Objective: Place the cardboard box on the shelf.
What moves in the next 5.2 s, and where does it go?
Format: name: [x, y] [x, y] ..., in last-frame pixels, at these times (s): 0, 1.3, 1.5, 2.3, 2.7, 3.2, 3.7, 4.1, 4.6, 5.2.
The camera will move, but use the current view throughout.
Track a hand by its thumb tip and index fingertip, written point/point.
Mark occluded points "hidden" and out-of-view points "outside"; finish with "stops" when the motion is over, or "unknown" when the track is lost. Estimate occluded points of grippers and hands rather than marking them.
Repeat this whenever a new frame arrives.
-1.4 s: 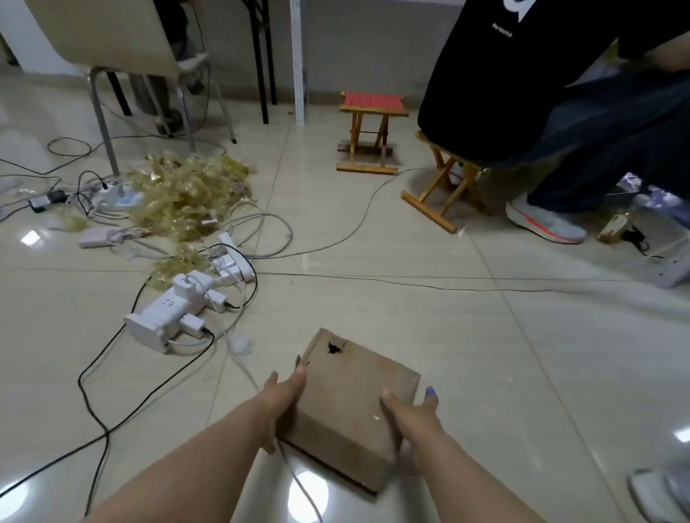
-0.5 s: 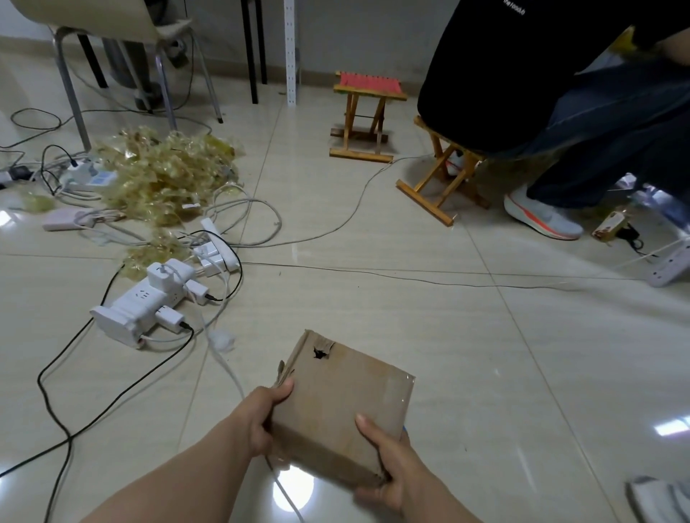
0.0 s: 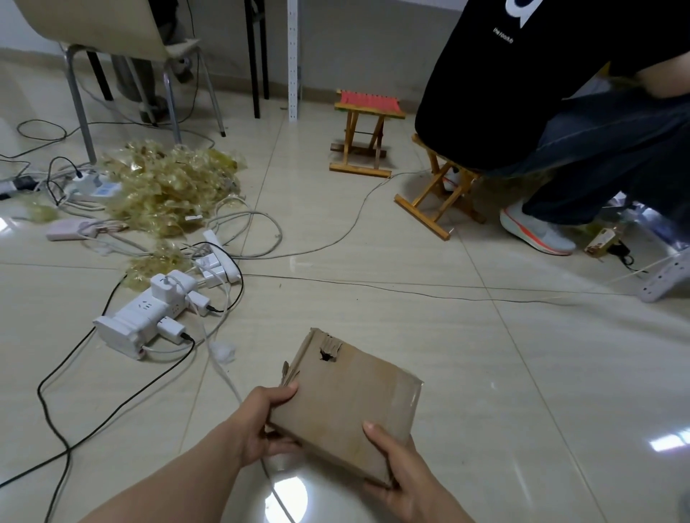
brown cardboard box with a torn hole: [345, 404] hidden hidden hidden hidden outside outside outside outside outside

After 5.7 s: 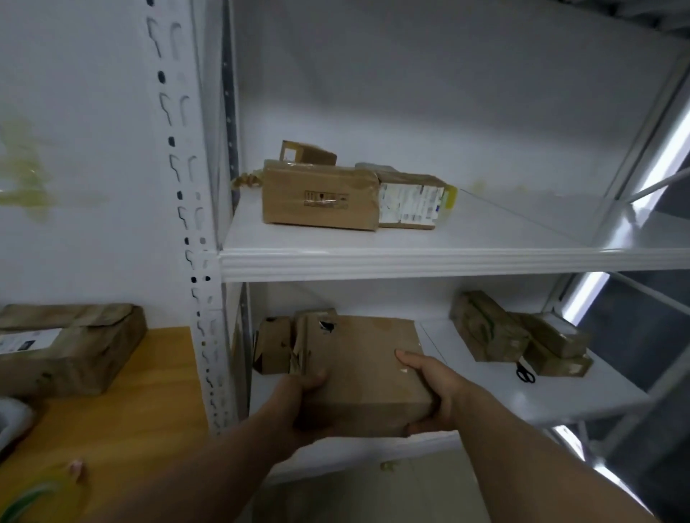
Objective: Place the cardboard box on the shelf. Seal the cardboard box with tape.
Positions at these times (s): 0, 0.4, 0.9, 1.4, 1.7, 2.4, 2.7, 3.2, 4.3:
brown cardboard box with a torn hole: [362, 373] [364, 371] [343, 348] [349, 326] [362, 313] [365, 328] [374, 344] [363, 382] [356, 387]
left hand: [331, 381]/[327, 381] [337, 386]/[321, 375] [313, 362]/[308, 351] [324, 326]/[317, 333] [346, 311]/[342, 321] [353, 334]/[346, 332] [359, 352]/[352, 350] [354, 414]/[337, 382] [331, 424]/[324, 382]
right hand: [389, 356]/[394, 374] [395, 349]/[397, 378] [374, 331]/[378, 355] [373, 306]/[374, 329] [383, 295]/[387, 314] [385, 315]/[383, 323] [398, 338]/[397, 340] [390, 390]/[389, 367] [403, 385]/[371, 372]

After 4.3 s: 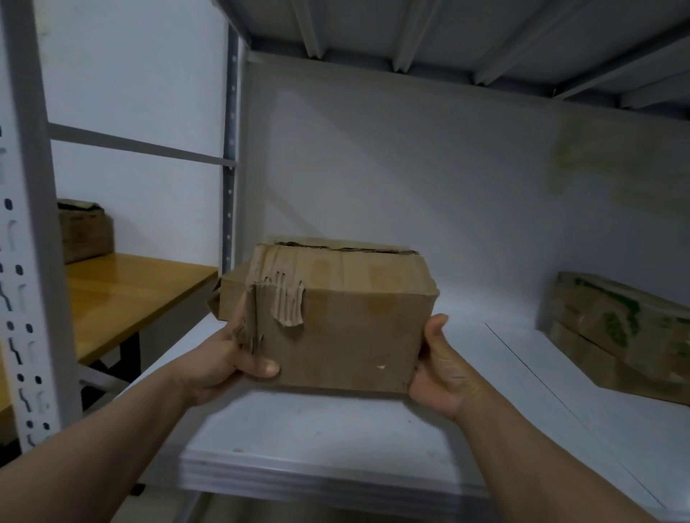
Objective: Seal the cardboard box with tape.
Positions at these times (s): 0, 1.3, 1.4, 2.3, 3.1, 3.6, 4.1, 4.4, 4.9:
brown cardboard box with a torn hole: [340, 317] [316, 344] [311, 344] [307, 345] [314, 360] [294, 367] [314, 359] [312, 359] [309, 357]
left hand: [273, 376]/[285, 308] [271, 326]/[269, 345] [268, 320]/[266, 342] [272, 312]/[251, 319] [308, 316]/[285, 316] [336, 305]/[316, 305] [357, 341]/[335, 290] [335, 360]/[341, 291] [330, 372]/[341, 289]
right hand: [433, 308]/[379, 312] [386, 324]/[377, 384] [383, 334]/[384, 386] [373, 295]/[397, 300] [362, 322]/[357, 335] [326, 334]/[328, 365] [354, 307]/[370, 315] [378, 300]/[385, 310] [441, 367]/[440, 362]

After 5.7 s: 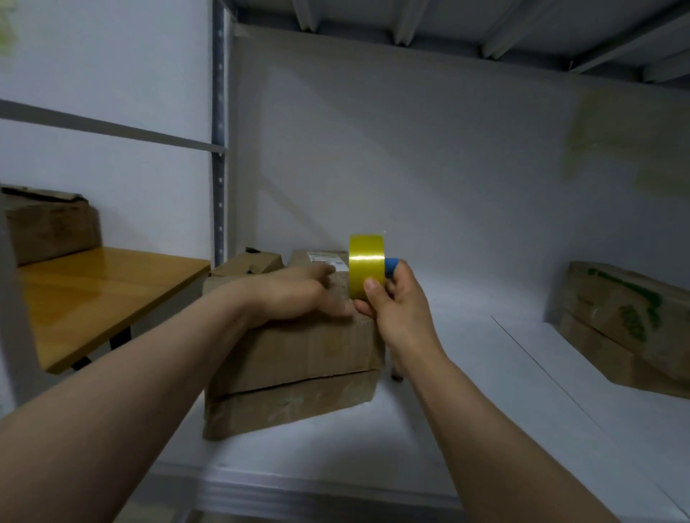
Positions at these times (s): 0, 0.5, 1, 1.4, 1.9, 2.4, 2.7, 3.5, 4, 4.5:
yellow roll of packing tape: [367, 266] [383, 268] [378, 267] [381, 264] [380, 271] [390, 263] [420, 285] [395, 380] [394, 392] [391, 401]
left hand: [353, 313]/[337, 274] [342, 302]/[337, 278] [352, 309]/[350, 296] [366, 315]/[354, 295] [353, 214]/[373, 224] [372, 211]/[383, 208] [354, 211]/[369, 216] [319, 247]/[321, 249] [320, 264]/[324, 264] [324, 269]/[327, 270]
right hand: [370, 277]/[368, 266] [388, 270]/[390, 262] [381, 268]/[380, 261] [382, 267]/[381, 257] [411, 260]/[409, 267] [425, 232]/[434, 251] [413, 215]/[415, 244] [381, 305]/[390, 354] [382, 323]/[391, 360] [382, 334]/[389, 366]

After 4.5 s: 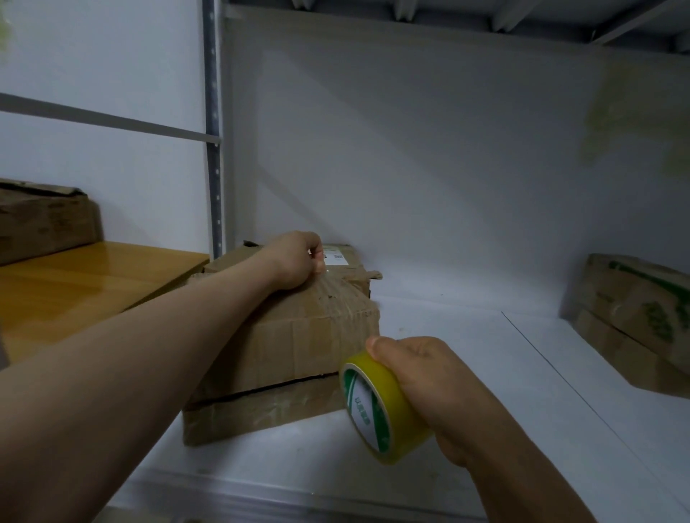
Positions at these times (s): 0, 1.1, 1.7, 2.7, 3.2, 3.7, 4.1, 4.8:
brown cardboard box with a torn hole: [280, 353] [277, 354] [275, 349] [268, 345] [267, 340] stops
yellow roll of packing tape: [383, 407] [372, 413] [363, 412] [326, 415] [327, 415] [330, 414] [330, 415] [323, 416]
small pink thread snips: hidden hidden hidden [402, 357] [427, 356] [386, 364] [370, 363] [349, 370]
left hand: [316, 263]/[320, 264] [341, 333]/[362, 304] [318, 337]/[344, 279] [302, 335]/[357, 278] [340, 338]/[315, 366] [338, 366]/[339, 373] [348, 365]/[344, 364] [348, 366]/[347, 365]
right hand: [371, 335]/[382, 369] [351, 347]/[362, 375] [343, 347]/[358, 376] [387, 354]/[392, 336] [424, 369]/[431, 375] [401, 366]/[380, 366] [372, 335]/[372, 353] [350, 345]/[360, 369]

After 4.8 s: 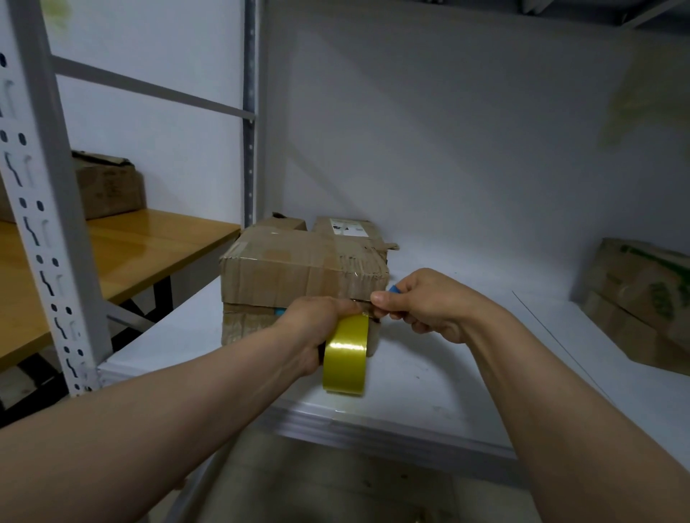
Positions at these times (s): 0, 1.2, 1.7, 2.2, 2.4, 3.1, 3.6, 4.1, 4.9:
yellow roll of packing tape: [345, 354] [340, 378] [334, 370] [298, 229] [292, 228] [287, 234] [326, 240] [390, 258] [442, 292]
small pink thread snips: [373, 303] [427, 351] stops
left hand: [369, 312]/[367, 314] [378, 339]/[382, 336] [376, 330]/[381, 327] [311, 187]/[306, 196] [298, 189]/[292, 201] [287, 198]/[289, 206] [341, 195]/[348, 201] [397, 207]/[400, 216] [473, 283]/[435, 246]
right hand: [371, 296]/[378, 317] [340, 286]/[348, 247] [336, 297]/[368, 213] [333, 298]/[332, 258] [325, 294]/[331, 248] [330, 233]/[340, 231] [393, 195]/[381, 215] [387, 243]/[382, 211] [430, 239]/[417, 251]

